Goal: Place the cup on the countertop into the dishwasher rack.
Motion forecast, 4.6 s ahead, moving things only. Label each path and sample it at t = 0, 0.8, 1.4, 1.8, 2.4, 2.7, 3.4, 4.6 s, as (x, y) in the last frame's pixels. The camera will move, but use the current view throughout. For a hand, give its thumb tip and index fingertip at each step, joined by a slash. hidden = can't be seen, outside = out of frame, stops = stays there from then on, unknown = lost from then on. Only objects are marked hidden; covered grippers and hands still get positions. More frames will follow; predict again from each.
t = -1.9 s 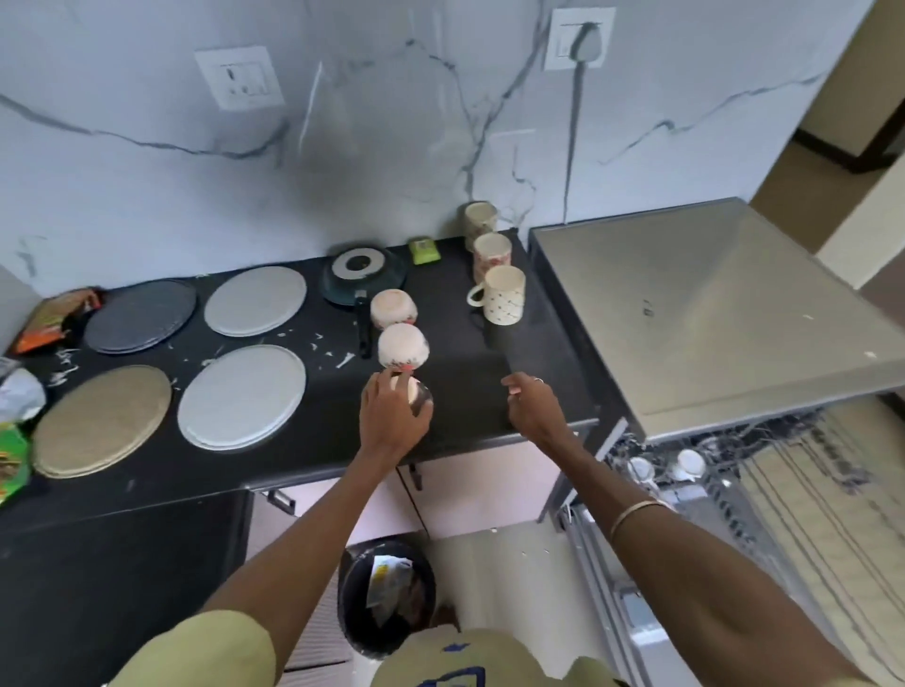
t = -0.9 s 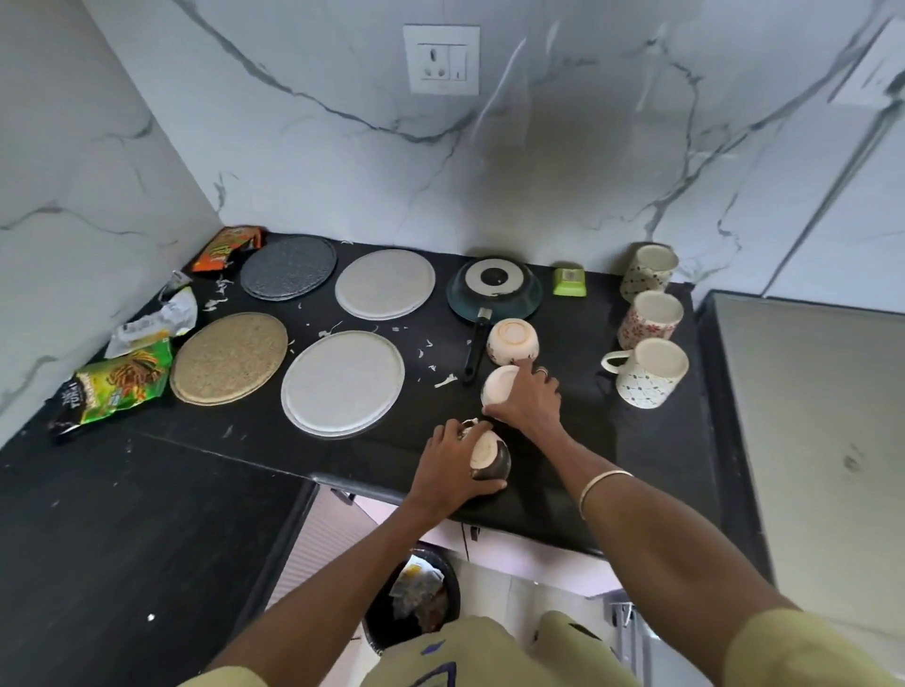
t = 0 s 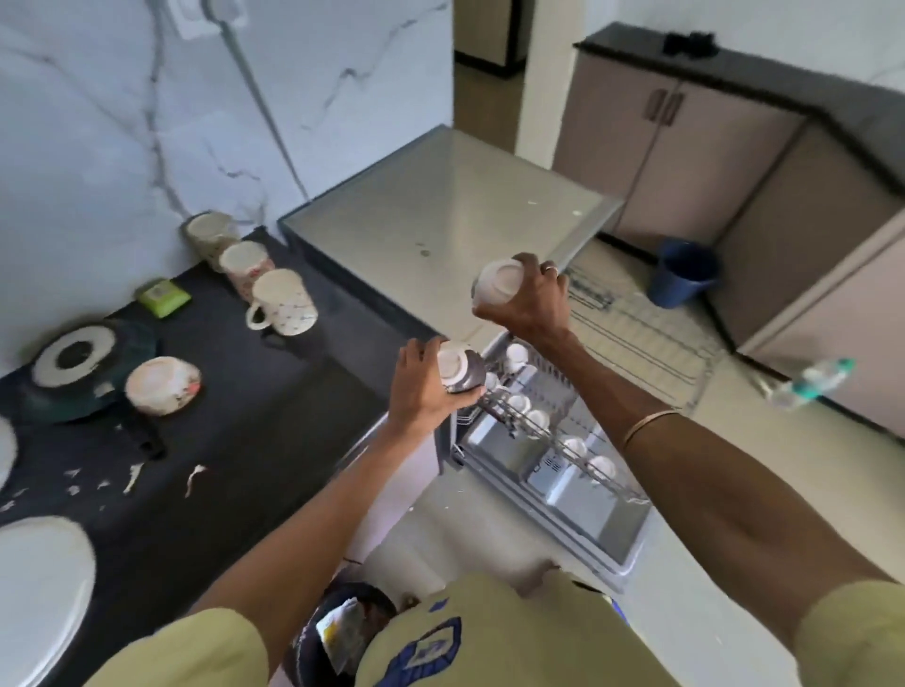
small steel bowl: (460, 367) (557, 376) (537, 382) stops
white floral bowl: (498, 285) (641, 376) (574, 389) (556, 388) (563, 387) stops
left hand: (481, 393)/(443, 348) (577, 396)/(549, 353) (545, 393)/(537, 361) (548, 392)/(530, 363) (544, 393)/(530, 361) (537, 380)/(537, 358) (476, 357)/(472, 337) (188, 382)/(135, 363)
right hand: (476, 308)/(520, 264) (627, 392)/(658, 357) (566, 398)/(587, 369) (552, 400)/(568, 366) (556, 403)/(584, 359) (578, 380)/(608, 348) (533, 331)/(523, 312) (212, 324)/(190, 321)

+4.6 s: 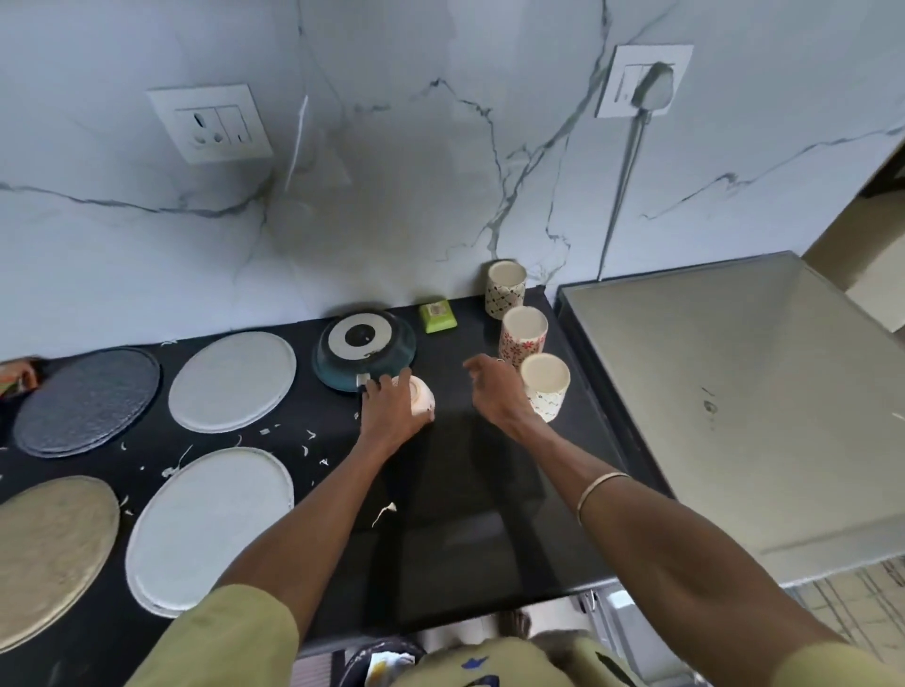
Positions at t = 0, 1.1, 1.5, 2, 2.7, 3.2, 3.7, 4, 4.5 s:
white floral bowl with orange ring: (417, 398) (408, 374) (450, 375) (737, 507) outside outside outside outside outside
small green container: (437, 316) (435, 323) (481, 307) (807, 425) outside outside outside outside outside
left hand: (432, 418)/(405, 375) (437, 395)/(390, 357) (474, 400)/(438, 344) (739, 538)/(716, 444) outside outside outside outside outside
right hand: (481, 383)/(465, 367) (445, 338)/(446, 306) (489, 327)/(495, 288) (793, 459)/(836, 423) outside outside outside outside outside

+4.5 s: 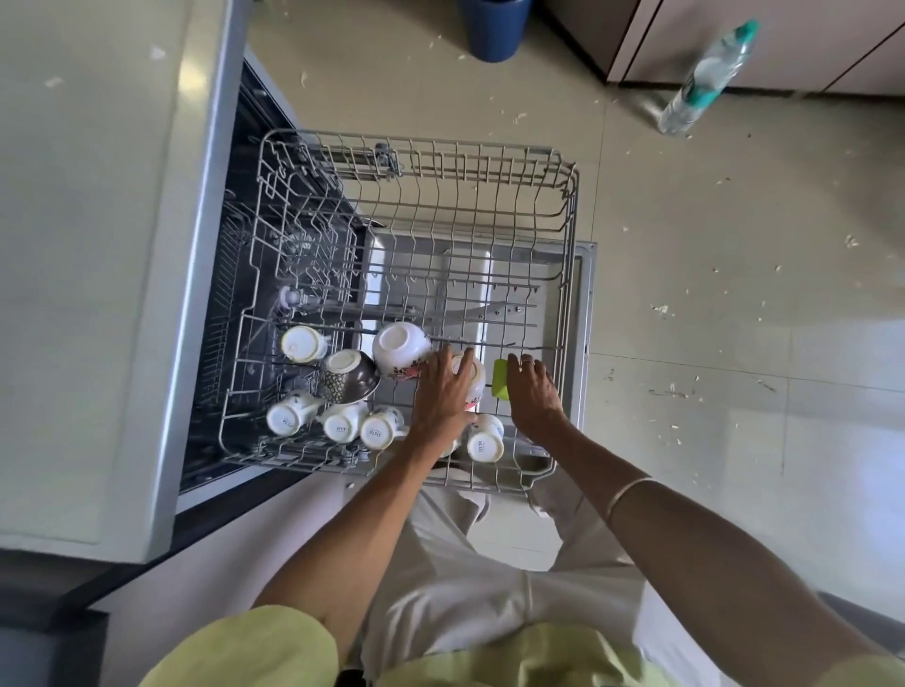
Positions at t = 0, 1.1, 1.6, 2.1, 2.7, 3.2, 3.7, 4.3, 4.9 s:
cream polka-dot mug: outside outside outside outside outside outside outside (549, 293) (481, 196)
red patterned mug: outside outside outside outside outside outside outside (272, 406) (310, 347)
left hand: (476, 415)/(464, 345) (242, 524)/(215, 488) outside outside outside outside outside (355, 412)/(196, 338) (365, 351)/(267, 327)
right hand: (525, 397)/(518, 353) (354, 440)/(357, 398) outside outside outside outside outside (521, 366)/(563, 209) (459, 237)/(493, 128)

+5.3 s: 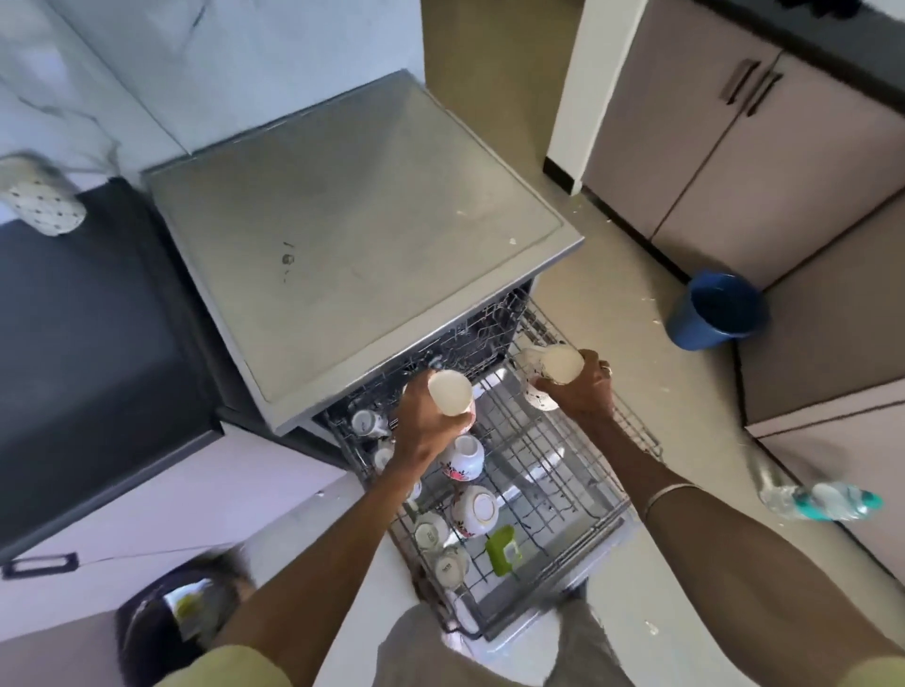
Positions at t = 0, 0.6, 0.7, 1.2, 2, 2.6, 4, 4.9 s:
cream polka-dot mug: (554, 374) (511, 325) stops
red patterned mug: (451, 398) (480, 387) (480, 383) (497, 366) (541, 355) (533, 359) stops
left hand: (476, 416)/(438, 376) (503, 396)/(464, 366) (502, 393)/(463, 363) (518, 376)/(485, 346) (567, 367)/(528, 328) (529, 381)/(513, 358) (174, 411)/(177, 379) outside
right hand: (528, 379)/(579, 358) (492, 330)/(527, 312) (490, 327)/(528, 310) (530, 355)/(541, 323) (575, 398)/(565, 371) (568, 406)/(561, 387) (290, 378)/(301, 349) outside

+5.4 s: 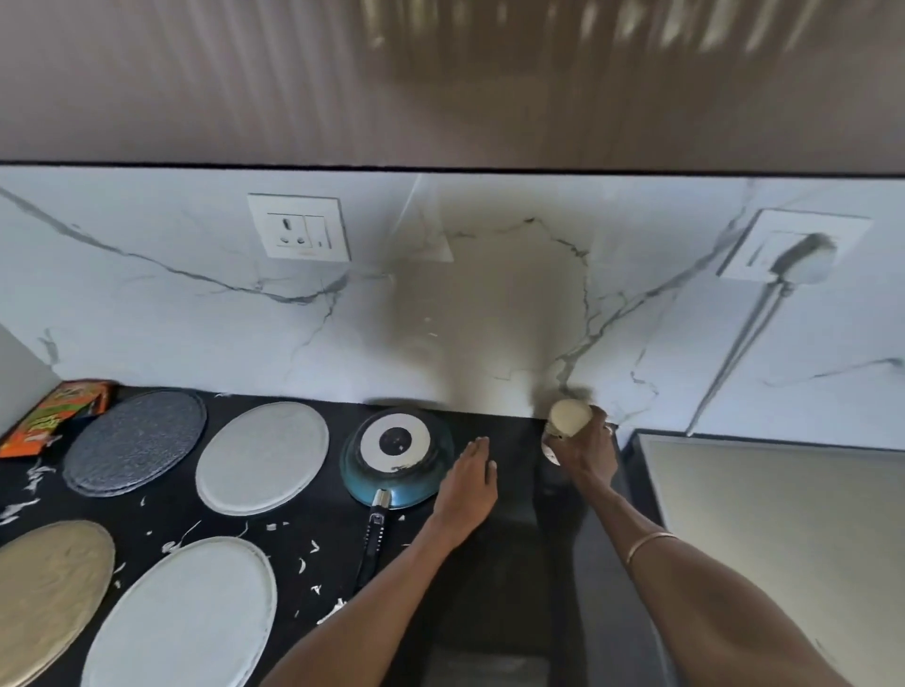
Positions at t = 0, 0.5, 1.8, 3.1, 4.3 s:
cream polka-dot mug: (566, 426) (682, 567) hidden outside hidden
left hand: (491, 462)/(483, 435) (589, 537)/(585, 501) outside outside outside
right hand: (543, 437)/(588, 416) (635, 533)/(697, 511) unknown

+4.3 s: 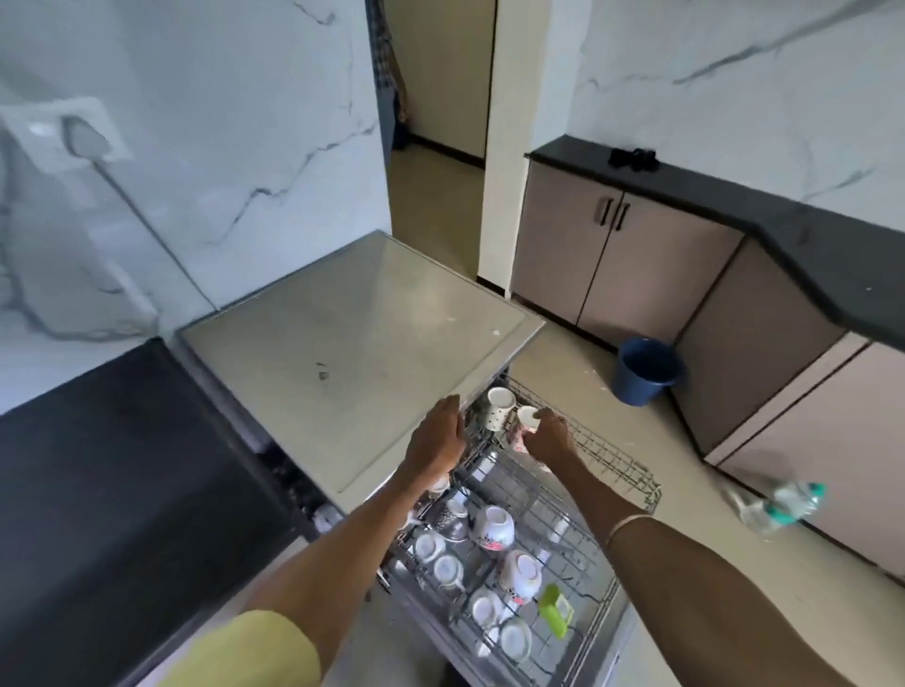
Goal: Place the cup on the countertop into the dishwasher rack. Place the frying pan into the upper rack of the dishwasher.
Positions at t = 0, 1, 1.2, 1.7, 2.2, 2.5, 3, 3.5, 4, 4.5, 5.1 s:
teal frying pan: outside outside outside outside (54, 441) (237, 423) (494, 430) (613, 461) (612, 504) (603, 497) (601, 495)
left hand: (458, 415)/(459, 401) outside outside outside (37, 528)/(16, 538) (227, 509)/(205, 523) (466, 505)/(445, 493) (594, 516)/(567, 504) (591, 564)/(577, 561) (581, 550)/(570, 546) (579, 551)/(567, 545)
right hand: (522, 428)/(535, 421) (28, 469)/(45, 454) outside (43, 471)/(56, 456) (181, 455)/(186, 444) (327, 459)/(323, 447) (564, 496)/(556, 480) (707, 530)/(696, 529) (696, 522)/(678, 511) (669, 519)/(655, 508) (637, 531)/(628, 515)

